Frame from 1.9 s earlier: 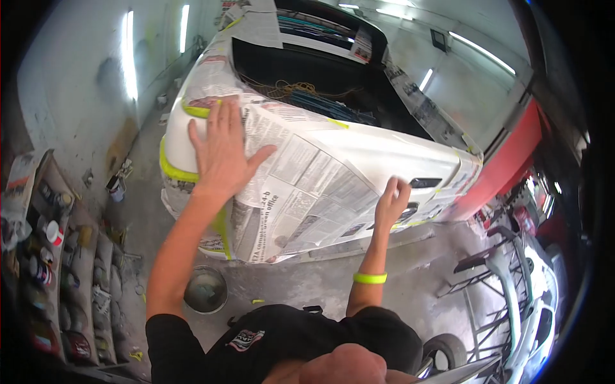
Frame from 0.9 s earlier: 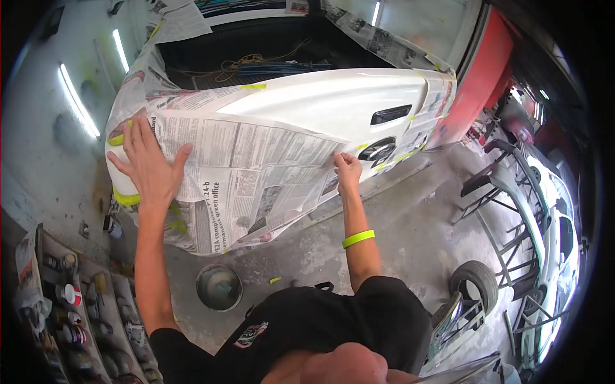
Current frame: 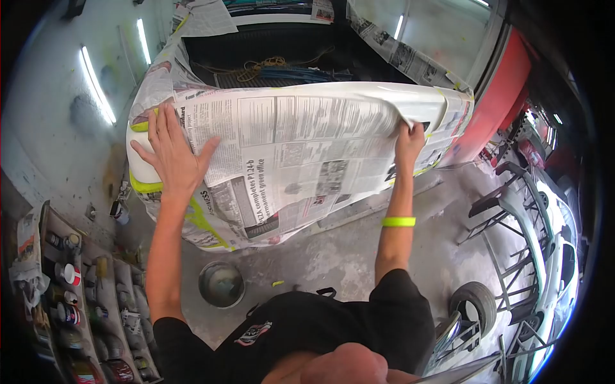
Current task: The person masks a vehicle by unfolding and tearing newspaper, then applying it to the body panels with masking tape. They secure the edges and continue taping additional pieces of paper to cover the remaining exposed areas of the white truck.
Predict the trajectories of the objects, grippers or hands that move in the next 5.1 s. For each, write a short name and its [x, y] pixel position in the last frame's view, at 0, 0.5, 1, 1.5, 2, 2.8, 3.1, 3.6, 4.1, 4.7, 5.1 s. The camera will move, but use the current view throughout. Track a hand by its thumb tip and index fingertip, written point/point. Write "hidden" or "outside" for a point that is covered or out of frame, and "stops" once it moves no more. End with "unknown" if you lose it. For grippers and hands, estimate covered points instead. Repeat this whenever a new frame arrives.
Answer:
large newspaper sheet with green office headline: [288, 161] [289, 155] [286, 158] [285, 156] [285, 155] [272, 151] [283, 156] [287, 160] stops
roll of neon yellow masking tape: [399, 222] [421, 175] [409, 197] [411, 175] [409, 174] [399, 177] [403, 176] [349, 253] [294, 275] [268, 261] [264, 240]
left hand: [217, 139]/[168, 106] [255, 148]/[227, 101] [304, 136]/[282, 86] [292, 97]/[278, 87] [295, 83]/[291, 83] [352, 142]/[352, 128] [387, 190]/[389, 172] [338, 263]/[336, 254] [294, 284]/[289, 279] [279, 270]/[275, 261] [279, 261]/[279, 252]
right hand: [403, 123]/[404, 122] [394, 87]/[400, 92] [355, 100]/[360, 80] [350, 85]/[346, 80] [349, 85]/[347, 80] [320, 93]/[317, 78] [328, 79]/[323, 69] [260, 217]/[251, 223] [268, 262]/[267, 268] [278, 265]/[270, 249] [283, 253]/[271, 230]

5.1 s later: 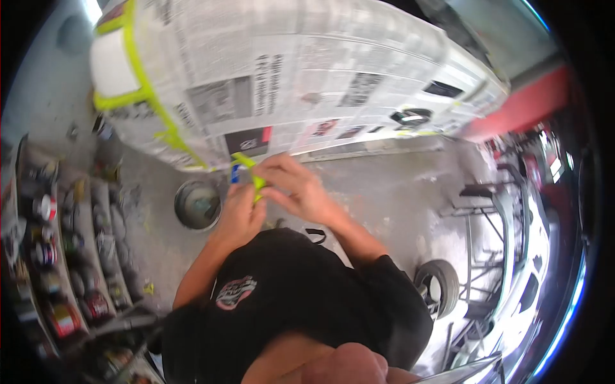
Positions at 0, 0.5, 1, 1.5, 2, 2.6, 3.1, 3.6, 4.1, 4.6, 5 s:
roll of neon yellow masking tape: [247, 175] [244, 190] [235, 186] [192, 189] [209, 199] [202, 214] [206, 212] [234, 186] [262, 202] [269, 195] [276, 192]
left hand: [263, 202]/[263, 191] [264, 218]/[272, 205] [245, 205]/[245, 198] [188, 187]/[202, 186] [207, 199]/[221, 198] [200, 212]/[214, 210] [204, 210]/[218, 208] [252, 203]/[255, 195] [280, 219]/[282, 207] [281, 218]/[283, 193] [288, 213]/[291, 201]
right hand: [269, 195]/[259, 164] [262, 199]/[250, 162] [257, 190]/[256, 188] outside outside outside outside/[328, 2] [251, 202]/[248, 186] [276, 219]/[277, 212] [283, 218]/[284, 210] [290, 211]/[291, 195]

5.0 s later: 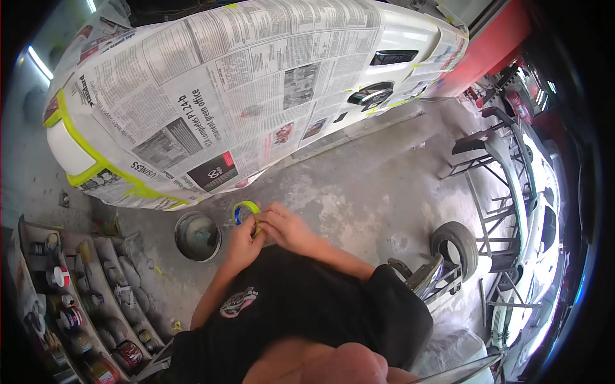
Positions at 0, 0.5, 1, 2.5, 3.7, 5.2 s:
roll of neon yellow masking tape: [247, 214] [248, 211] [249, 205] [298, 183] [291, 186] [266, 209]
short strip of yellow tape: hidden hidden [271, 209] [357, 85] stops
left hand: [265, 230]/[265, 217] [262, 226]/[265, 213] [242, 213]/[244, 215] [314, 196]/[309, 182] [297, 200]/[298, 194] [267, 212]/[276, 209]
right hand: [264, 229]/[259, 214] [264, 223]/[261, 216] [293, 199]/[294, 196] [310, 198]/[312, 189] [309, 203]/[312, 196] outside

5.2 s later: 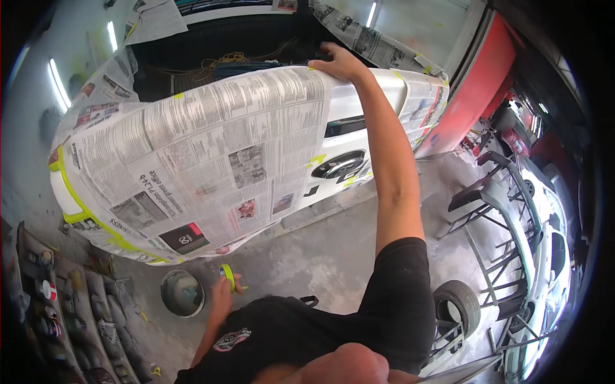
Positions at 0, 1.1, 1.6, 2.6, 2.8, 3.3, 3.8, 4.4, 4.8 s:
roll of neon yellow masking tape: [227, 277] [220, 271] [218, 282] outside outside outside hidden outside outside
left hand: [227, 280]/[238, 278] [216, 272]/[222, 268] [210, 283]/[217, 280] outside/[270, 382] outside outside outside outside outside/[280, 381]
right hand: [309, 63]/[323, 64] [231, 283]/[226, 274] [226, 295]/[222, 289] outside outside outside unknown

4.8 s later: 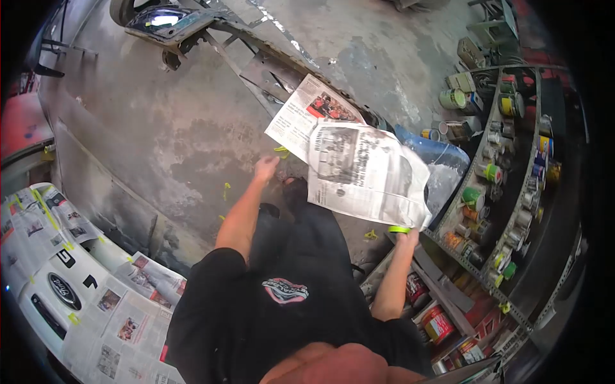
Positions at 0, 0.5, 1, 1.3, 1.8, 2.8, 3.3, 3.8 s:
roll of neon yellow masking tape: [399, 228] [417, 222] [422, 200] [433, 227] [290, 201] [430, 212] [271, 273] [116, 348]
black-and-white newspaper sheets: [367, 173] [381, 172] [380, 162] [383, 165] [376, 294] stops
folded newspaper with red photo: [309, 115] [279, 129] [184, 198] [235, 204] [257, 175] [255, 203] [266, 222] [108, 287]
left hand: [278, 158]/[271, 159] [244, 139]/[244, 140] [175, 201]/[172, 195] [200, 204]/[200, 211] [234, 229]/[239, 211] [154, 228]/[161, 213] [257, 307]/[249, 281] [147, 295]/[153, 279]
right hand: [414, 219]/[410, 210] [433, 210]/[429, 210] [436, 187]/[431, 186] [438, 203]/[436, 210] [260, 246]/[260, 211] [436, 174]/[419, 177] [352, 271]/[327, 252] [97, 356]/[72, 320]

